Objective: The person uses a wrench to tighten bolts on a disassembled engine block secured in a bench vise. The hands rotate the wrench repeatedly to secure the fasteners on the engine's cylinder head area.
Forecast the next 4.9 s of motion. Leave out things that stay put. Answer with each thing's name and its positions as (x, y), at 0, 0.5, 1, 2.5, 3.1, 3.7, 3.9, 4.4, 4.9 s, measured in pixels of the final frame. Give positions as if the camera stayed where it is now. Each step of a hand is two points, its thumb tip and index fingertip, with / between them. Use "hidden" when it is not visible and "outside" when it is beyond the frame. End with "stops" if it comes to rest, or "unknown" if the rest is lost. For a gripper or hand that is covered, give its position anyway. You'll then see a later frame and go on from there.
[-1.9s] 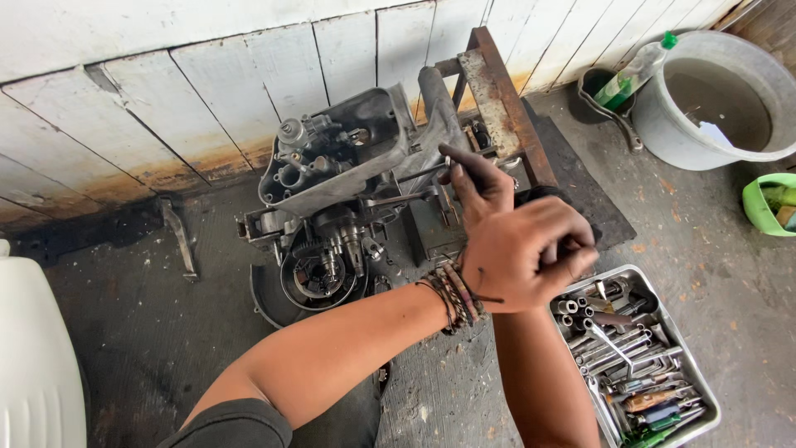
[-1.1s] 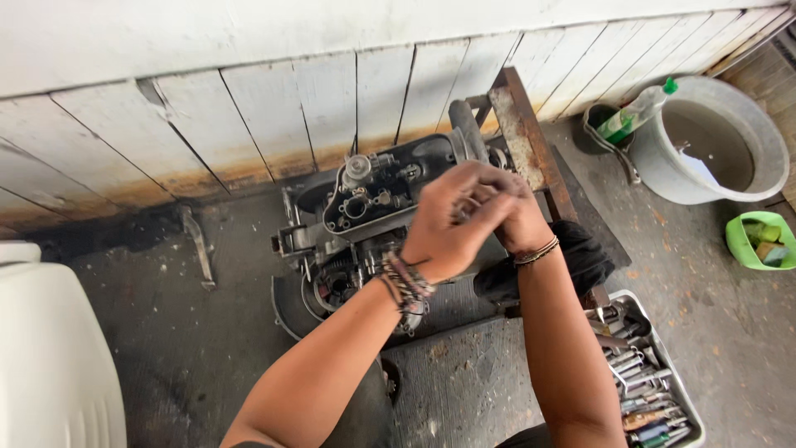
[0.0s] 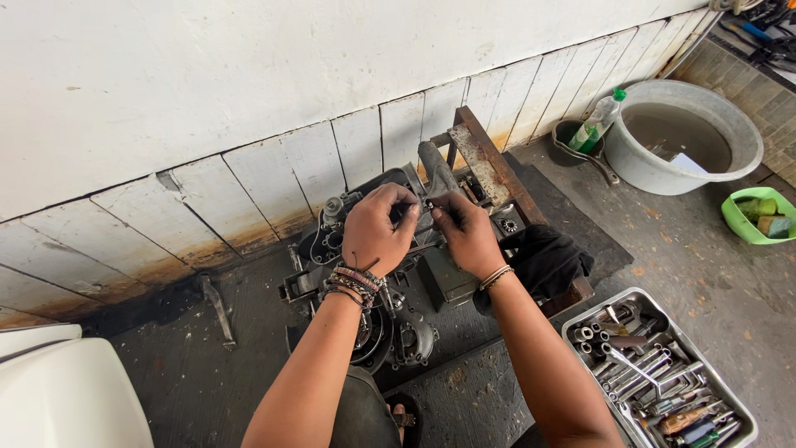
left hand: (412, 199)/(415, 199) (413, 201)/(414, 200) (413, 202)/(414, 201) (419, 222)/(410, 216) stops

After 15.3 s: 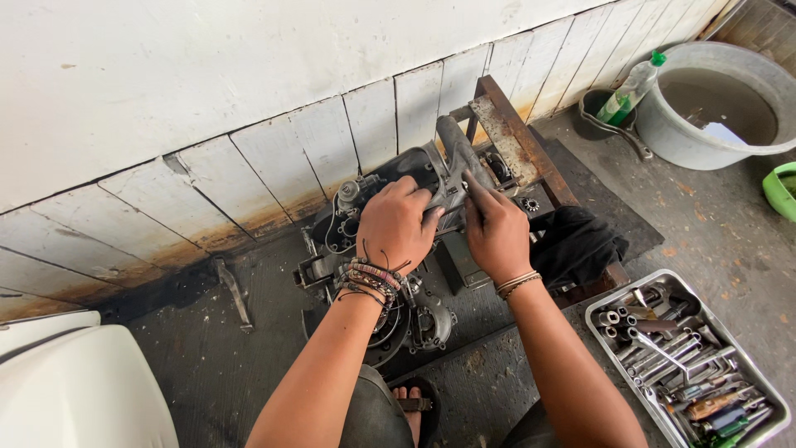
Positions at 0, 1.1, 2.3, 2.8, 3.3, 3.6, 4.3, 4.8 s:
left hand: (437, 207)/(426, 207) (437, 204)/(424, 208) (435, 206)/(424, 207) (436, 206)/(426, 204) (436, 206)/(425, 208) (436, 205)/(424, 209) (437, 201)/(421, 214) (440, 213)/(421, 224)
right hand: (468, 203)/(461, 172) (463, 202)/(454, 171) (469, 195)/(480, 203) (460, 202)/(455, 182) (471, 190)/(462, 163) (463, 194)/(459, 191) (466, 196)/(455, 193) (465, 205)/(459, 205)

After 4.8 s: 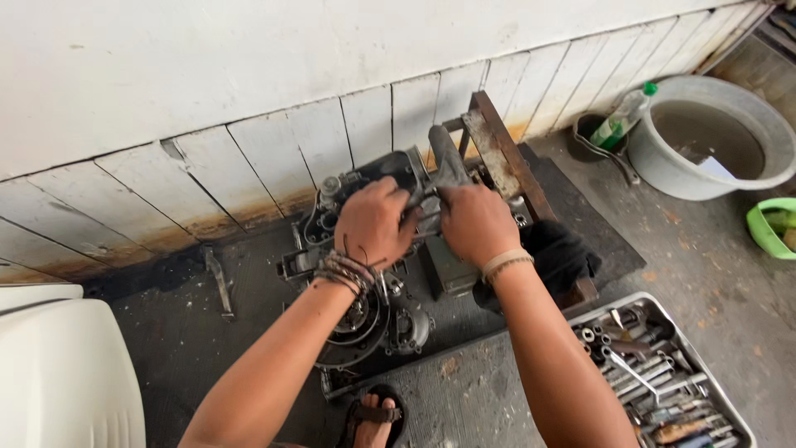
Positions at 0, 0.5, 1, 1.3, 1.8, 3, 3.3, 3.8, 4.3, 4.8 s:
small metal wrench: (437, 193) (439, 186) (440, 178) (438, 192) (440, 192) (441, 180) (439, 190) (443, 185) (445, 177) (432, 192)
left hand: (419, 211)/(399, 219) (417, 198)/(400, 206) (413, 199)/(402, 200) (414, 199)/(406, 201) (417, 202)/(403, 205) (412, 200)/(404, 203) (415, 201)/(406, 203) (415, 201)/(404, 207) (417, 199)/(409, 200) (418, 200)/(409, 196)
right hand: (444, 205)/(439, 206) (444, 196)/(440, 198) (447, 194)/(456, 198) (435, 205)/(435, 198) (444, 205)/(438, 181) (446, 193)/(445, 197) (441, 208)/(437, 192) (440, 198)/(440, 191) (453, 189)/(460, 199) (437, 209)/(434, 193)

